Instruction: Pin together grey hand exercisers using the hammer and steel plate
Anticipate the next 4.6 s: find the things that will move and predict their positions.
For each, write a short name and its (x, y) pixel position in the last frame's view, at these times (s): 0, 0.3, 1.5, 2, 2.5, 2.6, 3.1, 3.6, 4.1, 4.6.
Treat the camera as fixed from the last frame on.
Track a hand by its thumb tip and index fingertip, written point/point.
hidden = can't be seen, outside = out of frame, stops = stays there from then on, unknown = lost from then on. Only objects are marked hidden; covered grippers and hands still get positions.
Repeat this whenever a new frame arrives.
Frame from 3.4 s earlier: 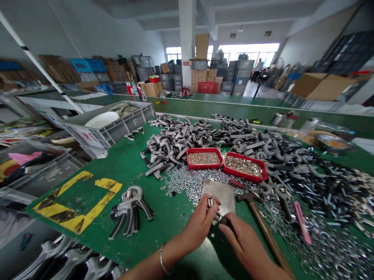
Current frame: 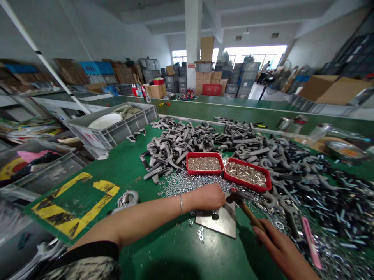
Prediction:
wooden-handled claw hammer: (251, 218) (254, 213) (255, 226) stops
grey exerciser handle with spring: (213, 212) (212, 208) (221, 222) (224, 224) (228, 225) (229, 234) (223, 261) (225, 262) (231, 273) (216, 219)
grey hooked exerciser handle: hidden hidden hidden hidden (216, 158) (208, 203) (204, 250) (214, 242) (221, 266) (207, 207)
left hand: (222, 203)/(219, 205) (220, 221)/(213, 185) (223, 227)/(224, 205) (228, 150)/(228, 148) (223, 158)/(219, 158) (223, 178)/(219, 179) (218, 229)/(220, 234) (225, 241)/(225, 237) outside/(223, 251) (235, 195)/(227, 187)
right hand: (254, 228)/(249, 226) (254, 226)/(248, 220) (227, 219)/(224, 215) unknown

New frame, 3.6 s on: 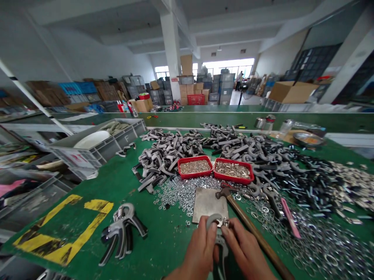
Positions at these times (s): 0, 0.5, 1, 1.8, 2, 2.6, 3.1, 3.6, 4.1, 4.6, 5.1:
wooden-handled claw hammer: (248, 223) (248, 223) (248, 223) (248, 223) (248, 223) hidden hidden (233, 198) (227, 196) (250, 209) (243, 206)
grey exerciser handle with spring: (222, 249) (228, 258) (211, 214) (211, 214) (211, 214) (210, 216) (209, 218) (210, 215) (215, 213) (206, 214) (209, 204)
grey hooked exerciser handle: (210, 232) (219, 254) (202, 205) (202, 205) (202, 205) (203, 204) (210, 202) (211, 202) (211, 202) (216, 213) (218, 213)
left hand: (217, 226)/(218, 225) (228, 269)/(218, 239) (224, 188)/(217, 183) (225, 163)/(226, 164) (221, 165)/(223, 166) (198, 195)/(201, 195) (209, 200)/(209, 202) (210, 201)/(208, 203) (214, 215)/(206, 191) (211, 203)/(204, 187) (211, 211)/(213, 198)
right hand: (224, 228)/(222, 232) (220, 245)/(215, 246) (232, 169)/(233, 171) (234, 167)/(232, 167) (238, 169)/(236, 170) (219, 193)/(220, 199) (219, 196)/(219, 200) (235, 202)/(237, 203) (224, 204)/(225, 207) (248, 203)/(251, 208) (233, 185)/(233, 185)

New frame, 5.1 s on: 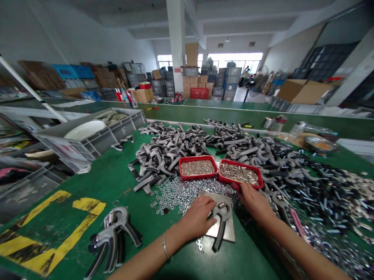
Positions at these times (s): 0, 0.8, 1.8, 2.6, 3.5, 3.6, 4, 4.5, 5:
grey exerciser handle with spring: (213, 213) (210, 219) (209, 220) (210, 217) (210, 217) (210, 217) (210, 221) (210, 221) (209, 218)
red-handled tool: (232, 193) (230, 197) (226, 200) hidden hidden hidden hidden (239, 197) (239, 197)
left hand: (216, 222)/(218, 206) (215, 220)/(212, 208) (215, 221)/(212, 208) (197, 165)/(195, 163) (202, 182)/(204, 181) (209, 196)/(211, 196) (217, 209)/(214, 208) (212, 212)/(216, 209) (198, 178)/(201, 179)
right hand: (240, 192)/(240, 193) (224, 199)/(224, 201) (221, 202)/(222, 203) (222, 174)/(222, 177) (205, 166)/(206, 162) (203, 166)/(205, 162) (225, 190)/(224, 194) (217, 209)/(217, 211) (218, 211)/(217, 213)

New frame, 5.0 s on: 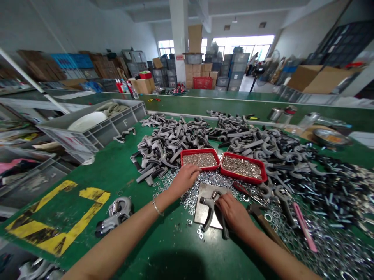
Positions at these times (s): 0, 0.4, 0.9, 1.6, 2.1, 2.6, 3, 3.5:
wooden-handled claw hammer: (270, 232) (270, 232) (270, 232) (270, 232) (270, 232) (270, 224) (233, 217) hidden
left hand: (199, 171)/(202, 172) (198, 161)/(197, 162) (197, 161)/(194, 158) (199, 203)/(200, 204) (194, 209)/(195, 210) (197, 199)/(198, 198) (196, 201)/(196, 199) (214, 188)/(217, 190)
right hand: (218, 204)/(218, 205) (219, 206)/(216, 207) (226, 213)/(216, 203) (228, 215)/(215, 205) (226, 209)/(216, 203) (272, 236)/(273, 233) (237, 217)/(238, 230) unknown

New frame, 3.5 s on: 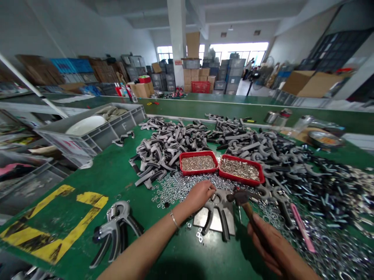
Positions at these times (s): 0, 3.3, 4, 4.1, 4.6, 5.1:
grey exerciser handle: hidden hidden outside (187, 269) (189, 229) (182, 244)
small steel spring: hidden outside (306, 220) (292, 217) (243, 209) (225, 237)

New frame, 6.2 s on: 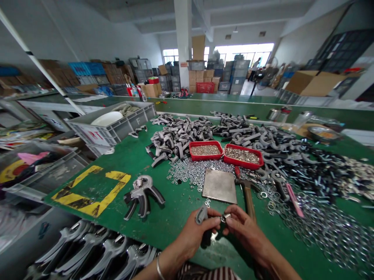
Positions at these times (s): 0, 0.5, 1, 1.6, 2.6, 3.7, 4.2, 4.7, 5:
grey exerciser handle: (203, 219) (209, 212) (213, 209) (218, 204) (229, 202) hidden (230, 186) (227, 191) (226, 196)
small steel spring: (226, 218) (239, 210) (231, 207) (220, 190) (229, 191) hidden (226, 174) (227, 181) (227, 190)
black-knobbed adjusting screw: hidden hidden hidden hidden (239, 205) hidden (242, 192) (237, 197) (236, 199)
left hand: (221, 220)/(221, 218) (215, 219)/(218, 205) unknown
right hand: (229, 219)/(226, 215) (239, 213)/(236, 207) (232, 209)/(231, 205) (273, 207)/(272, 211) (241, 214)/(236, 200) (248, 196)/(249, 188) (246, 200)/(242, 195) (242, 204)/(237, 198) (238, 195)/(235, 212)

